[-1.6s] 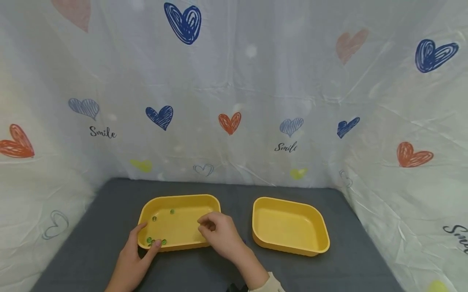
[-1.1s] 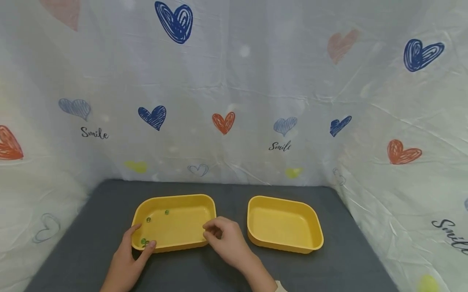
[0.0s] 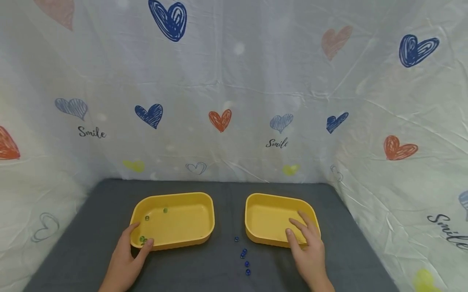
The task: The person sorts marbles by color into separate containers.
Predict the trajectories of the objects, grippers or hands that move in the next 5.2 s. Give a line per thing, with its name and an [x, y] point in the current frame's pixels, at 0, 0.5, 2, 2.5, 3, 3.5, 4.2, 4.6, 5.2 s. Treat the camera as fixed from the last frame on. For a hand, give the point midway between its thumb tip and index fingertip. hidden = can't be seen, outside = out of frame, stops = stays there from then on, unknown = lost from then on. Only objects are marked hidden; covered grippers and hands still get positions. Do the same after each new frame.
blue glass marble: [236, 239] [236, 239] hidden [236, 240] [239, 240] [246, 231] hidden hidden hidden
left hand: [143, 229] [174, 250] [239, 243] [238, 242] [241, 241] [247, 233] [250, 224] [250, 224] [244, 230]
right hand: [286, 225] [305, 223] stops

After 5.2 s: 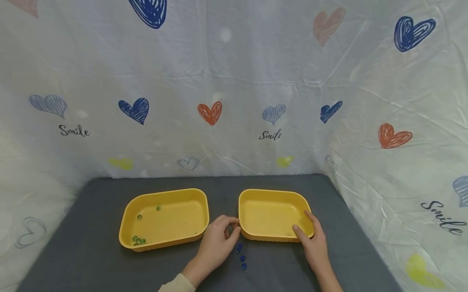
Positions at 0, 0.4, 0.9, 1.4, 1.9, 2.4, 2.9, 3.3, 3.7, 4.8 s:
blue glass marble: [238, 251] [238, 251] [238, 249] [238, 250] [238, 249] [238, 250] [242, 240] [252, 224] [255, 227] [261, 233]
left hand: [239, 226] [238, 243] [239, 253] [240, 254] [240, 253] [241, 253] [244, 242] [253, 226] [257, 213] [249, 216]

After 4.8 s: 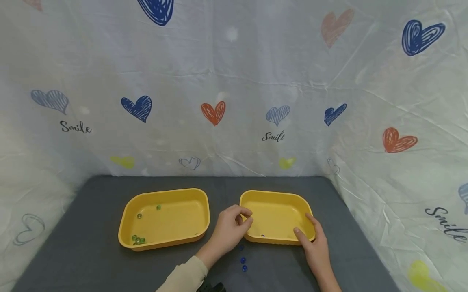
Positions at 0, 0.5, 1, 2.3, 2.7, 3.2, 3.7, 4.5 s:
blue glass marble: [241, 247] [241, 247] [241, 247] [241, 248] [242, 247] [242, 239] [245, 224] [256, 219]
left hand: [251, 218] [245, 234] [242, 247] [243, 251] [243, 251] [243, 242] [247, 227] [257, 221]

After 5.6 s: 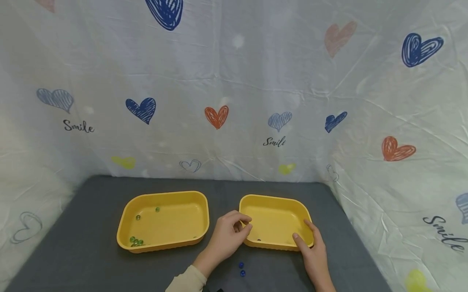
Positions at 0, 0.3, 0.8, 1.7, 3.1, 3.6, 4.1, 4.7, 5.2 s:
blue glass marble: [241, 264] [241, 264] [241, 264] [241, 263] [242, 254] [241, 239] [250, 228] [262, 223] [269, 238]
left hand: [251, 225] [249, 230] [248, 249] [245, 266] [244, 256] [242, 241] [252, 231] [263, 224] [262, 223]

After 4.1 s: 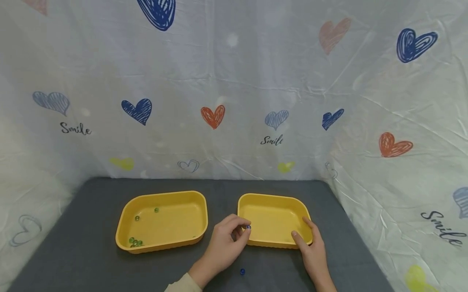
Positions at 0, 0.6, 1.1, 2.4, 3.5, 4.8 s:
blue glass marble: [248, 227] [260, 221] [268, 236] hidden hidden hidden
left hand: [251, 229] [262, 223] [260, 222] [254, 235] [246, 276] [247, 272]

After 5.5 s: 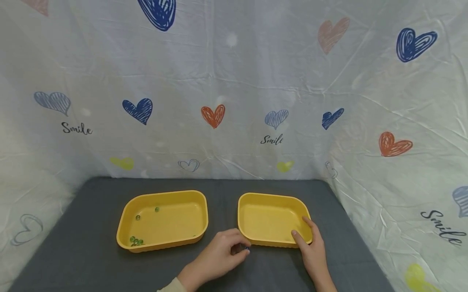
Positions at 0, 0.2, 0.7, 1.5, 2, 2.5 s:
blue glass marble: [248, 247] [248, 240] [255, 228] [255, 216] [255, 216] hidden
left hand: [249, 251] [250, 244] [257, 230] stops

